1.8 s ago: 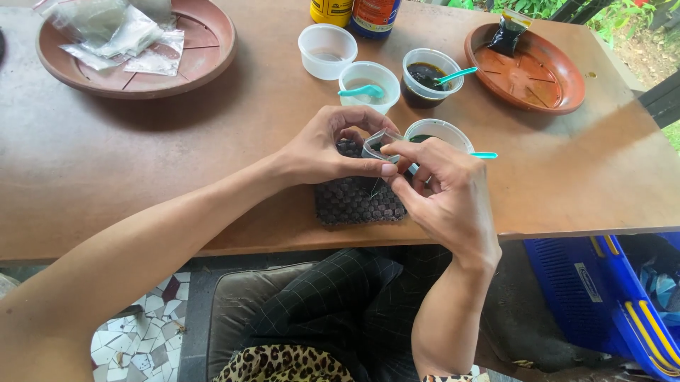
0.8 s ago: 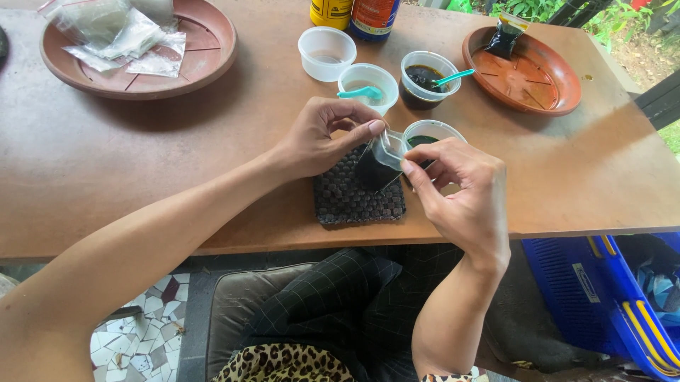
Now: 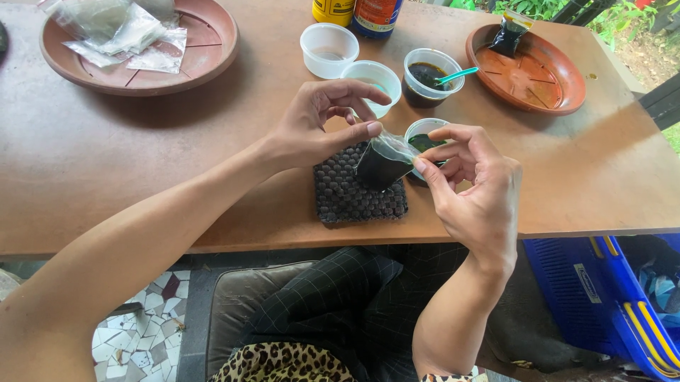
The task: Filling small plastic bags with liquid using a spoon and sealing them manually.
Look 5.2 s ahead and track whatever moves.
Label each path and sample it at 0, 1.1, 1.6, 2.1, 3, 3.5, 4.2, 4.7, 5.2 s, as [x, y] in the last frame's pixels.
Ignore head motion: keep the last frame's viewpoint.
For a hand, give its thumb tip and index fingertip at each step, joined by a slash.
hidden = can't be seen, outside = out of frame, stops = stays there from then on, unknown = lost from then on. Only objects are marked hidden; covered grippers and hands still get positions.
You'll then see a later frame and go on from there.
left hand: [382, 127]/[388, 104] [378, 151]/[390, 97] [378, 150]/[389, 86] [379, 149]/[390, 84] [379, 146]/[391, 83] [379, 147]/[389, 82] [372, 143]/[386, 82] [373, 142]/[384, 74] [372, 140]/[384, 75]

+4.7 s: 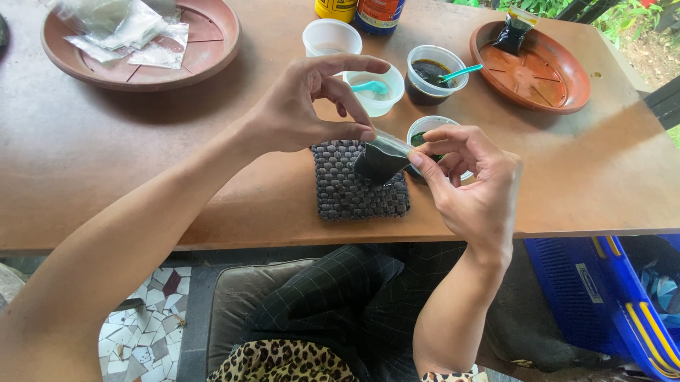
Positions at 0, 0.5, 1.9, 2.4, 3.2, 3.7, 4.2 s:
left hand: [376, 139]/[388, 70] [375, 137]/[388, 71] [371, 142]/[392, 72] [370, 142]/[385, 48] [365, 140]/[384, 44] [364, 144]/[386, 48] [368, 144]/[387, 49]
right hand: [410, 153]/[425, 138] [409, 153]/[425, 138] [412, 154]/[427, 139] [412, 154]/[427, 139] [413, 157]/[408, 159] [412, 160]/[409, 163] [407, 157]/[405, 154]

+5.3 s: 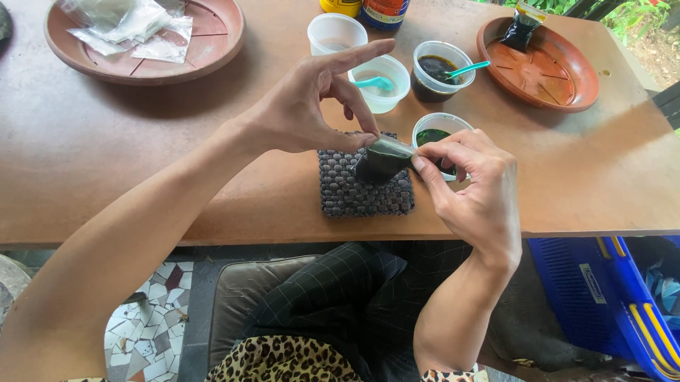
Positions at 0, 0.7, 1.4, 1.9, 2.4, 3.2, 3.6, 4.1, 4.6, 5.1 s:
left hand: [370, 141]/[395, 44] [368, 140]/[394, 42] [370, 141]/[393, 41] [377, 149]/[395, 46] [380, 148]/[400, 52] [384, 148]/[401, 55] [383, 148]/[405, 58] [385, 149]/[408, 61] [375, 146]/[401, 47] [366, 147]/[403, 49]
right hand: [416, 158]/[413, 155] [418, 159]/[413, 155] [409, 150]/[408, 147] [410, 150]/[409, 149] [409, 151]/[406, 150] [403, 149]/[402, 149] stops

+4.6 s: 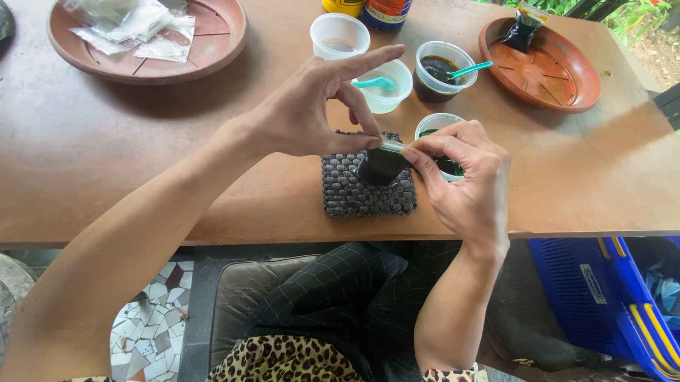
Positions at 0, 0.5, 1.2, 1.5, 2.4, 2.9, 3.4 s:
small zip bag of dark green liquid: [382, 163] [378, 163] [380, 154] [442, 93] [556, 39] [555, 44] [560, 42]
left hand: [378, 146]/[404, 47] [368, 146]/[406, 49] [368, 132]/[398, 20] [370, 53]/outside [398, 138]/[404, 83] [394, 118]/[396, 68] [394, 111]/[393, 60]
right hand: [405, 148]/[410, 147] [405, 152]/[406, 151] [405, 133]/[407, 134] [481, 53]/[483, 63] [578, 21]/[585, 17] [578, 30]/[582, 26] [583, 24]/[587, 22]

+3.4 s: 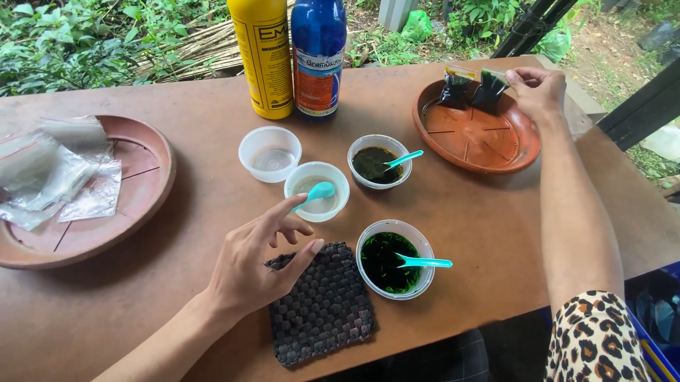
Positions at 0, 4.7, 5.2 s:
plastic cup of brown liquid with teal spoon: [378, 163] [396, 258] [400, 300]
left hand: [318, 243]/[304, 198] [397, 282]/[402, 211] [405, 316]/[419, 235]

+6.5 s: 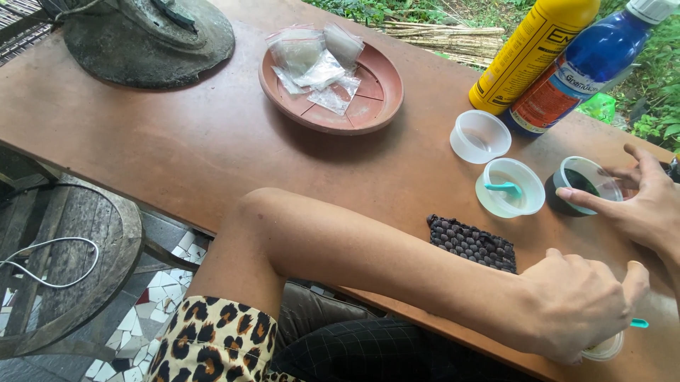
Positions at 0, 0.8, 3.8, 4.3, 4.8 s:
plastic cup of brown liquid with teal spoon: [595, 337] [589, 330] [571, 298] stops
empty clear zip bag: hidden hidden hidden [358, 27] [464, 167]
left hand: [579, 334]/[631, 265] [568, 377]/[626, 256] unknown

